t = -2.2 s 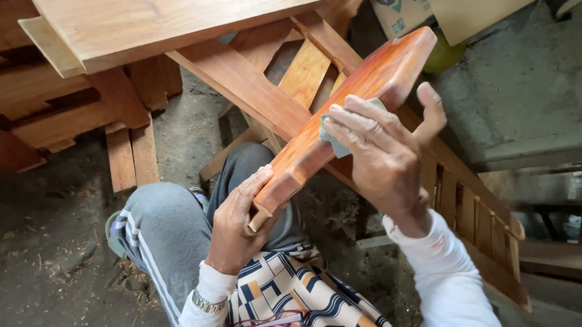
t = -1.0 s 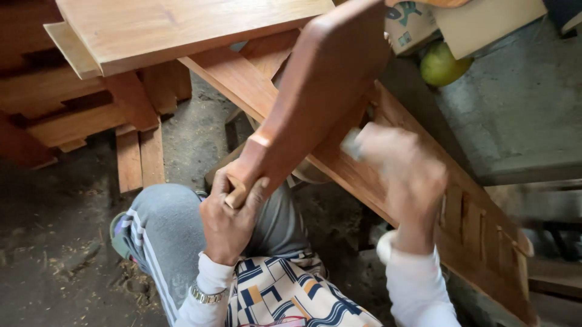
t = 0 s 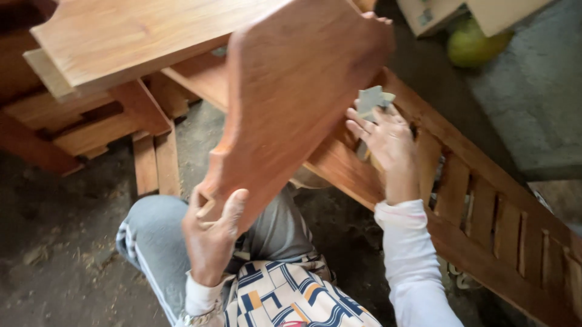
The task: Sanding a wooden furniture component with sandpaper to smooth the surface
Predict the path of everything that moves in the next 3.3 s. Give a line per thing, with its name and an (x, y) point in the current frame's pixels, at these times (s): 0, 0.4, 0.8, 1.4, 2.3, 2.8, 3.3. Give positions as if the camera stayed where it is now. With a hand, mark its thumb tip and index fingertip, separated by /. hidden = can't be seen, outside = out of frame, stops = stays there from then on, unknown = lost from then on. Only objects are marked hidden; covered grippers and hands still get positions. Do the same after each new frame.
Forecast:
shaped reddish wooden board: (296, 95) (297, 113) (305, 114) (302, 112) (297, 112) (299, 109) (294, 110)
folded grey-green sandpaper: (373, 101) (377, 110) (241, 182) (230, 189) (240, 164) (237, 158) (234, 162)
left hand: (243, 198)/(227, 185) (254, 195)/(236, 180) (264, 204)/(251, 183) (273, 224)/(256, 202) (271, 230)/(264, 201) (268, 232)/(257, 196) (266, 231)/(256, 193)
right hand: (379, 115)/(372, 99) (381, 116)/(382, 115) (255, 192)/(241, 183) (242, 201)/(232, 199) (264, 173)/(239, 158) (240, 153)/(232, 158) (242, 159)/(232, 166)

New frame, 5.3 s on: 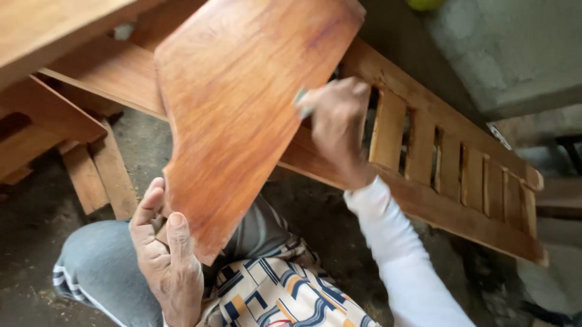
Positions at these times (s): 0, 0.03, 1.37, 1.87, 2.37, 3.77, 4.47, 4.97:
shaped reddish wooden board: (244, 100) (243, 98) (254, 98) (242, 106) (246, 151) (240, 144) (228, 148) (229, 155)
folded grey-green sandpaper: (303, 103) (288, 118) (190, 187) (315, 10) (177, 198) hidden (217, 35) (243, 46)
left hand: (178, 220)/(159, 193) (177, 219)/(160, 191) (170, 209)/(162, 179) (195, 208)/(163, 181) (189, 295)/(174, 257) (185, 287)/(152, 255) (172, 276)/(129, 249) (175, 253)/(134, 218)
right hand: (312, 111)/(299, 112) (303, 121)/(289, 121) (207, 182)/(195, 192) (326, 23)/(316, 11) (202, 205)/(179, 196) (136, 159)/(130, 158) (228, 48)/(214, 36) (189, 109)/(172, 98)

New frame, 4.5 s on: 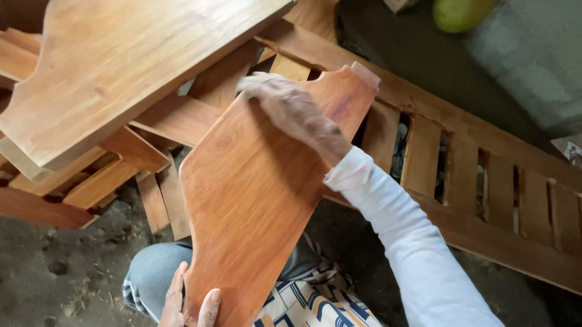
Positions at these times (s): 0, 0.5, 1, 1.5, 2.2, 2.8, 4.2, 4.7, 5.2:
shaped reddish wooden board: (262, 177) (262, 186) (283, 179) (278, 181) (275, 168) (279, 165) (280, 167) (276, 171) (273, 171)
folded grey-green sandpaper: (246, 89) (269, 93) (290, 96) (301, 159) (376, 104) (372, 80) (313, 111) (302, 113) (301, 199)
left hand: (214, 294)/(182, 268) (216, 275)/(184, 244) (256, 190)/(203, 150) (272, 176)/(254, 132) (264, 123)/(240, 93) (265, 130)/(246, 98) (262, 128)/(243, 100) stops
right hand: (256, 98)/(243, 91) (225, 153)/(211, 146) (300, 109)/(301, 99) (312, 173)/(302, 154) (377, 120)/(370, 107) (377, 93)/(372, 77) (317, 126)/(316, 117) (305, 129)/(306, 120) (316, 211)/(304, 197)

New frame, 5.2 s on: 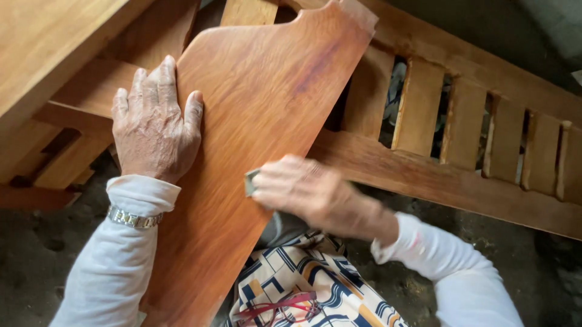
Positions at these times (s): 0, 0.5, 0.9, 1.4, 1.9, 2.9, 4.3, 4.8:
shaped reddish wooden board: (227, 145) (231, 138) (241, 137) (218, 148) (239, 148) (190, 175) (177, 172) (172, 175)
folded grey-green sandpaper: (255, 183) (260, 173) (365, 25) (444, 13) (324, 77) (251, 61) (212, 126) (286, 50)
left hand: (199, 94)/(166, 58) (202, 94)/(169, 57) (269, 117)/(255, 70) (371, 66)/(347, 5) (274, 156)/(247, 103) (123, 304)/(90, 279) (106, 288)/(77, 258) (107, 289)/(72, 263)
right hand: (275, 195)/(257, 181) (278, 178)/(264, 169) (373, 51)/(359, 36) (457, 25)/(465, 4) (340, 82)/(333, 71) (260, 72)/(248, 69) (229, 132)/(213, 136) (294, 56)/(281, 55)

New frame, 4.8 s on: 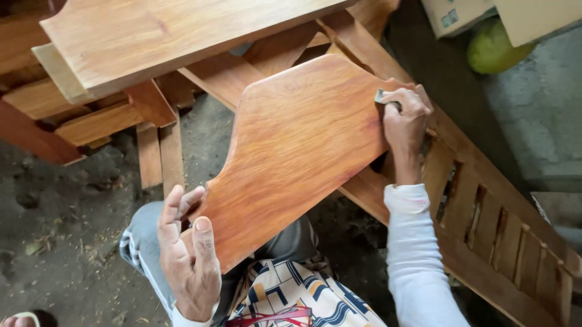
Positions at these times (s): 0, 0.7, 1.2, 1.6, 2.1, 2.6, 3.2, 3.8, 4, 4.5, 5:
shaped reddish wooden board: (298, 147) (300, 145) (302, 147) (314, 142) (322, 133) (322, 142) (321, 140) (323, 143) (319, 139) (317, 138) (313, 138)
folded grey-green sandpaper: (384, 98) (386, 89) (344, 69) (285, 98) (311, 148) (323, 155) (347, 145) (394, 125) (359, 164) (406, 145) (429, 129)
left hand: (205, 222)/(180, 190) (210, 216)/(192, 188) (218, 217)/(197, 190) (223, 212)/(208, 187) (223, 213)/(208, 187) (227, 213)/(213, 189) (225, 214)/(210, 189) (223, 213)/(210, 189) (222, 213)/(208, 189) (222, 212)/(209, 189) (217, 213)/(205, 189)
right hand: (388, 104)/(379, 100) (384, 97)/(379, 94) (342, 79)/(334, 78) (291, 106)/(289, 105) (314, 160)/(319, 154) (333, 161)/(334, 159) (361, 146)/(370, 140) (412, 134)/(419, 124) (358, 171)/(359, 176) (411, 154)/(404, 151) (438, 139)/(428, 136)

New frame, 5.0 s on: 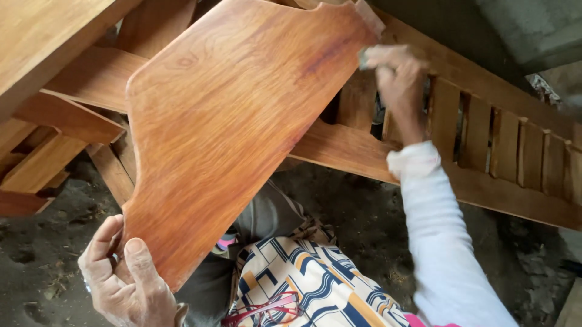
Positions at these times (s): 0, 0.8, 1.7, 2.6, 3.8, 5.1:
shaped reddish wooden board: (227, 120) (236, 120) (227, 118) (216, 120) (219, 126) (214, 134)
folded grey-green sandpaper: (366, 58) (340, 69) (221, 226) (249, 159) (254, 137) (133, 258)
left hand: (136, 246)/(114, 225) (118, 249)/(109, 226) (97, 280)/(125, 231) (88, 289)/(122, 232) (84, 299)/(119, 238) (78, 292)/(102, 235)
right hand: (380, 67)/(367, 67) (348, 78)/(337, 79) (230, 245)/(226, 252) (258, 167)/(252, 180) (264, 138)/(251, 155) (152, 270)/(135, 286)

